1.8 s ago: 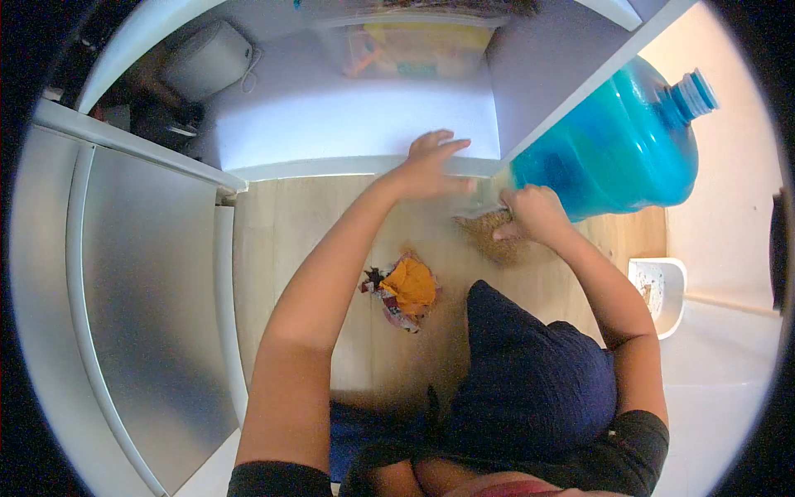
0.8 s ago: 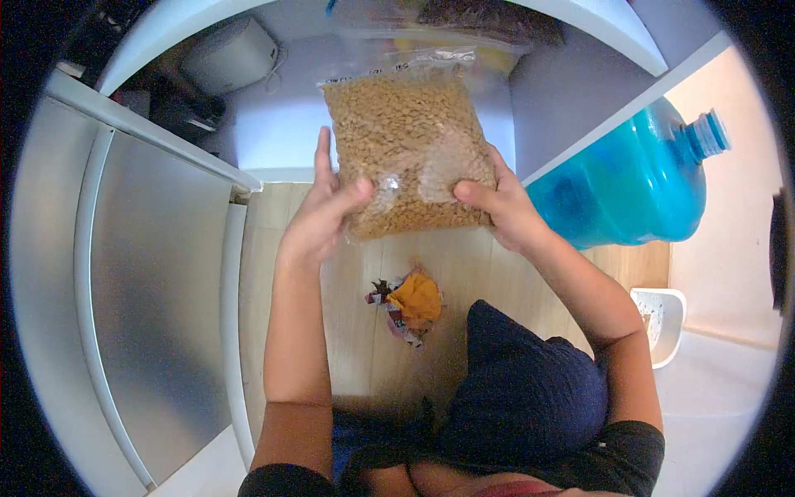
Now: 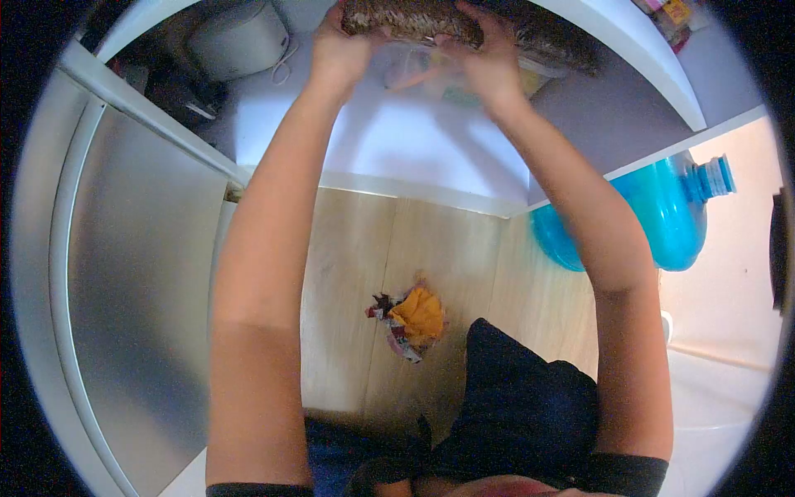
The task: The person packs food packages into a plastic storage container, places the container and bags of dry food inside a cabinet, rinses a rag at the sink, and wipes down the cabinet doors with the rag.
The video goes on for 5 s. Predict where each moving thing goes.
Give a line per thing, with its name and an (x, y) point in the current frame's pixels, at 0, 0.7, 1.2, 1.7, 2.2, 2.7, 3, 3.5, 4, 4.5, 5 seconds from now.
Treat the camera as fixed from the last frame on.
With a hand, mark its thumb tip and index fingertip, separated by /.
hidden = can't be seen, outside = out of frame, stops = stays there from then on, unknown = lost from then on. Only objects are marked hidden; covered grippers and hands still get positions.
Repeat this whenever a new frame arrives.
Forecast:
orange and patterned rag: (414, 319) (414, 319) (415, 315) (432, 195) (495, 162) (326, 159) (395, 160) (257, 164) (316, 139) (352, 182) (374, 190)
left hand: (387, 30)/(363, 4) (337, 31)/(301, 21) (387, 203)/(382, 195) (387, 243)/(384, 239) (362, 264)/(349, 258) (342, 283)/(328, 276) (325, 290)/(314, 283) (322, 297)/(314, 290) (315, 291)/(311, 286) (336, 309)/(333, 302) (390, 305)/(388, 299)
right hand: (456, 40)/(472, 7) (431, 90)/(437, 66) (417, 323)/(398, 311) (430, 219)/(426, 193) (503, 173)/(507, 157) (342, 151)/(344, 159) (397, 173)/(392, 153) (262, 183)/(250, 181) (320, 135)/(309, 129) (358, 199)/(337, 191) (399, 204)/(368, 192)

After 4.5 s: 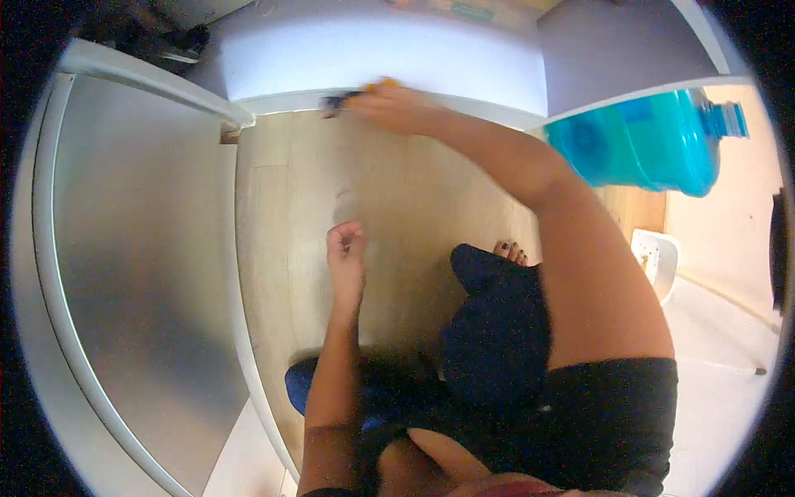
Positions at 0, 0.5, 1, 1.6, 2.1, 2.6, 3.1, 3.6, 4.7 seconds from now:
orange and patterned rag: (363, 97) (398, 104) (267, 118) (565, 136) (356, 292) (256, 454) hidden hidden hidden
left hand: (360, 233)/(355, 227) (419, 221)/(416, 215) (343, 223)/(342, 221) (334, 266)/(333, 262) (350, 306)/(340, 296) (305, 426)/(299, 405) unknown
right hand: (371, 115)/(347, 108) (416, 116)/(382, 106) (299, 117)/(281, 113) (532, 148)/(524, 133) (357, 238)/(346, 241) (254, 359)/(264, 366) unknown

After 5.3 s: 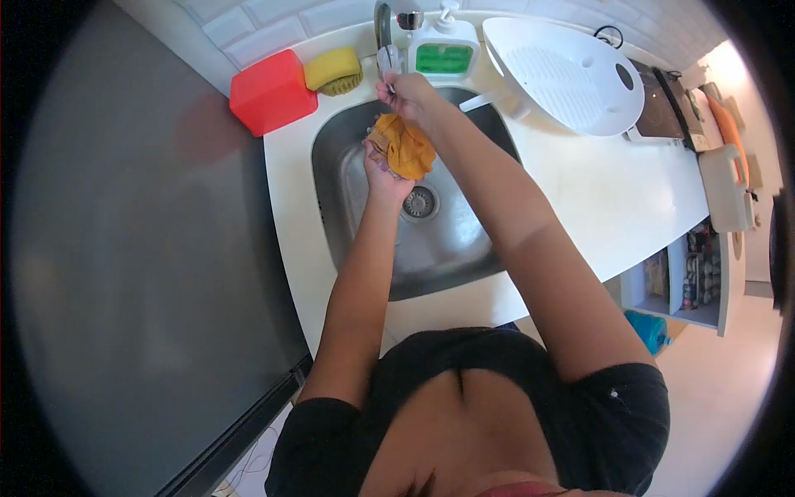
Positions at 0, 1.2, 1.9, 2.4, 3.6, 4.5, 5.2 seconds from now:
orange and patterned rag: (401, 145) (406, 149) (412, 148) (415, 157) (428, 124) (439, 128) (439, 115)
left hand: (366, 135)/(391, 120) (391, 116)/(404, 120) (379, 116)/(406, 114) (392, 134)/(400, 134) (415, 105)/(420, 104) (421, 111)/(425, 101) (406, 96)/(427, 87)
right hand: (384, 69)/(379, 74) (378, 116)/(384, 128) (397, 116)/(403, 119) (393, 97)/(398, 105) outside outside/(436, 5) outside/(438, 5)

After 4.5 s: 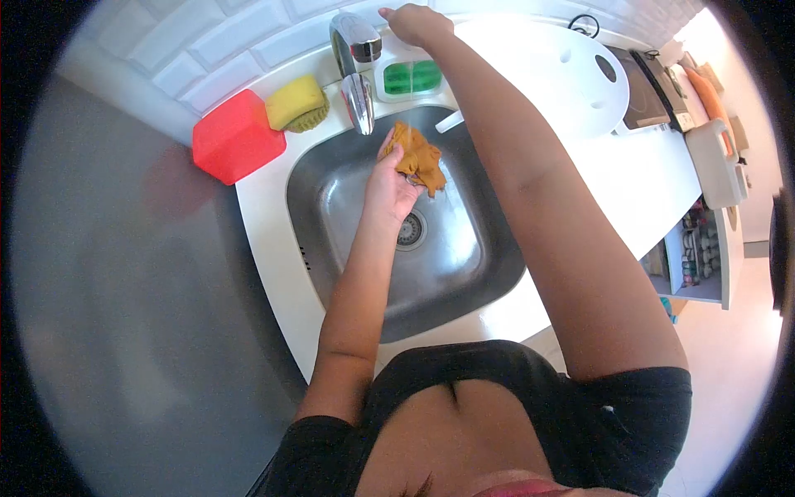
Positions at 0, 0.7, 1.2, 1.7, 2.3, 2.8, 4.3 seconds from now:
orange and patterned rag: (416, 158) (414, 144) (418, 153) (406, 195) (417, 206) (425, 214) hidden
left hand: (394, 143)/(397, 129) (376, 128)/(398, 114) (386, 130)/(409, 128) (374, 161)/(396, 163) (410, 163)/(425, 168) (410, 193)/(413, 185) (387, 181)/(403, 181)
right hand: (382, 12)/(397, 17) (384, 8)/(400, 18) (387, 1)/(400, 8) (421, 157)/(419, 158) (419, 196)/(421, 194) (421, 173)/(432, 170) (393, 190)/(400, 191)

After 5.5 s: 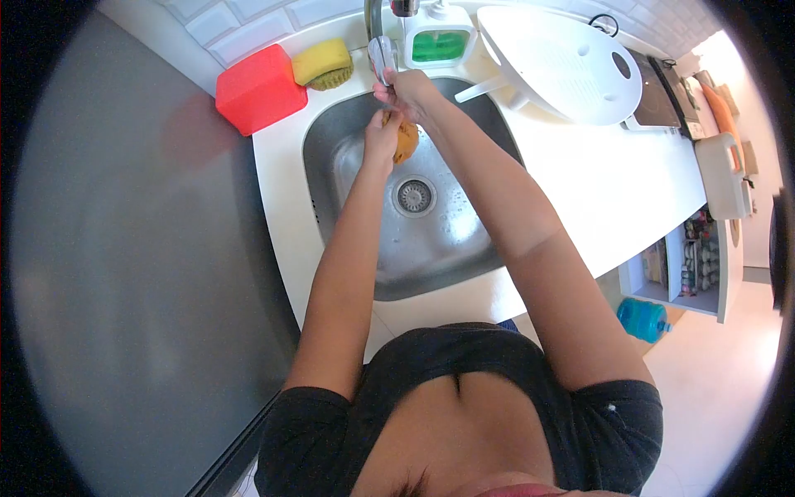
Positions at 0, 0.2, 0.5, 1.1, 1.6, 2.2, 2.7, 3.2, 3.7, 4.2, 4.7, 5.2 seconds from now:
orange and patterned rag: (404, 139) (408, 138) (408, 138) (388, 145) (385, 139) (394, 144) (397, 146) (400, 145) (400, 143) (398, 142) (426, 174) (436, 150)
left hand: (400, 110)/(398, 107) (404, 109)/(402, 103) (407, 104)/(403, 94) (392, 119)/(393, 99) (392, 132)/(376, 120) (399, 118)/(387, 103) (411, 115)/(399, 101) (402, 121)/(384, 103) (413, 119)/(407, 109) (411, 113)/(404, 116) (420, 126)/(426, 127) (459, 148)/(451, 157)
right hand: (384, 69)/(377, 77) (385, 68)/(378, 75) (381, 82)/(372, 94) (374, 87)/(372, 108) (374, 83)/(377, 102) (361, 86)/(369, 100) (363, 71)/(374, 94) (362, 79)/(374, 94) (359, 77)/(380, 92) (382, 90)/(403, 93) (452, 141)/(403, 159) (400, 193)/(404, 189)

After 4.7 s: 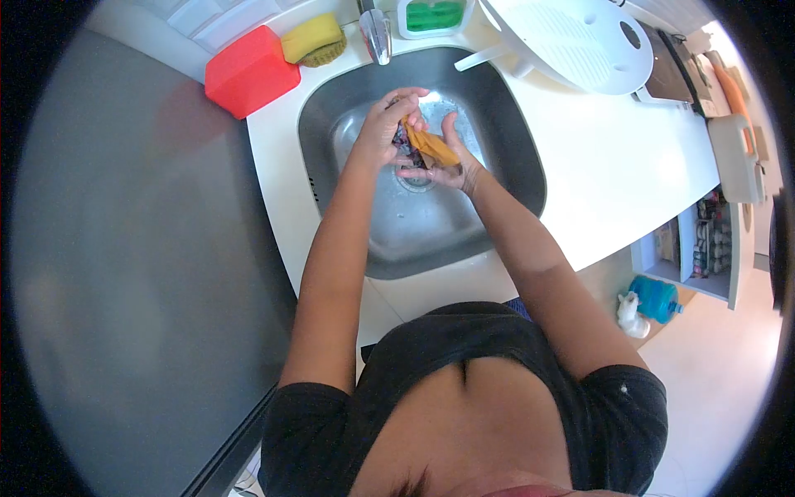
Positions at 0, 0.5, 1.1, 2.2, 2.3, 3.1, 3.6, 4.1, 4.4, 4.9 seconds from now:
orange and patterned rag: (425, 147) (433, 121) hidden (437, 163) (464, 177) (634, 288) (614, 336) (586, 335) (564, 334) (460, 351)
white cabinet door: hidden hidden hidden hidden hidden (481, 347) (481, 328) (489, 351) (476, 385) (459, 375)
left hand: (415, 97)/(422, 98) (458, 118)/(450, 128) (453, 115)/(446, 138) (398, 125)/(425, 107) (404, 189)/(376, 166) (561, 324)/(572, 309) (562, 291)/(571, 269) (552, 344)/(565, 331) (540, 371)/(549, 361) (522, 357)/(512, 348)
right hand: (452, 111)/(401, 132) (397, 168)/(402, 163) (415, 176)/(421, 176) (439, 188)/(445, 157) (460, 183)/(467, 158) (642, 307)/(651, 269) (627, 335)/(626, 317) (583, 347)/(587, 341) (566, 344)/(566, 337) (475, 361)/(473, 350)

